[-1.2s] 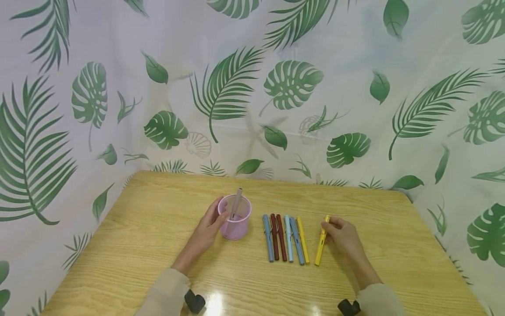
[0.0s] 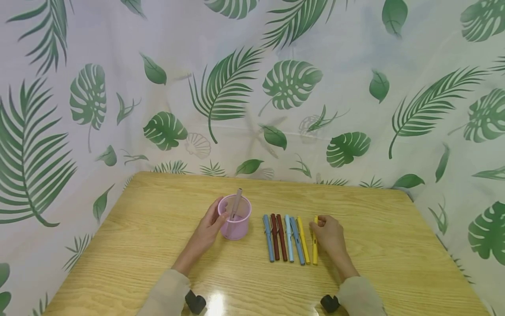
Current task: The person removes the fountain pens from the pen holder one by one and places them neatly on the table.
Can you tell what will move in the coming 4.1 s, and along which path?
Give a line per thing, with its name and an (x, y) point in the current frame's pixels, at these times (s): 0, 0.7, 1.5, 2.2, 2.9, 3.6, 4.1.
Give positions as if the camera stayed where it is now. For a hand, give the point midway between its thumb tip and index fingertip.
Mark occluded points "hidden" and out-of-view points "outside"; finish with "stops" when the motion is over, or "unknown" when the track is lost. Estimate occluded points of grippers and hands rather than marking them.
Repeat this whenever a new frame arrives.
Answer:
pinkish-gray fountain pen: (234, 209) (234, 209) (234, 209) (234, 209) (235, 209) (262, 198) (288, 197)
right hand: (317, 215) (318, 209) (281, 191) (251, 190) (246, 193) (279, 186) (307, 185)

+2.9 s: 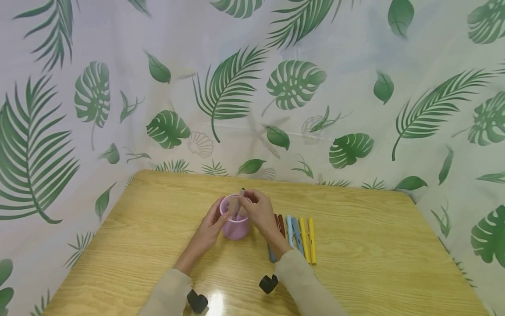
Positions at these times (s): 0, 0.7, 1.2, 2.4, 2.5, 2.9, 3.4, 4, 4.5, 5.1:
pinkish-gray fountain pen: (237, 209) (264, 198) (291, 198) (382, 222) (384, 224) (374, 227) (358, 229) (344, 235) (337, 238) (330, 241)
right hand: (248, 192) (281, 187) (309, 186) (393, 208) (394, 208) (378, 209) (361, 211) (347, 212) (340, 212) (332, 215)

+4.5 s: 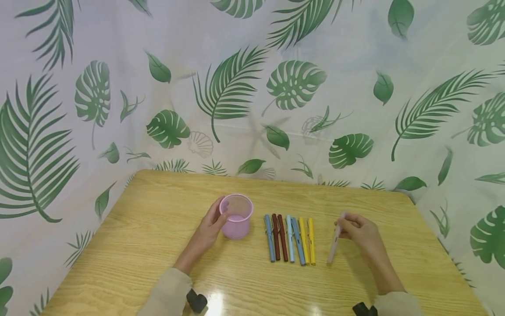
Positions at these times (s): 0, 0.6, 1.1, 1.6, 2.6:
pinkish-gray fountain pen: (336, 238) (329, 241) (324, 241) (321, 242) (318, 244)
right hand: (340, 212) (331, 215) (327, 216) stops

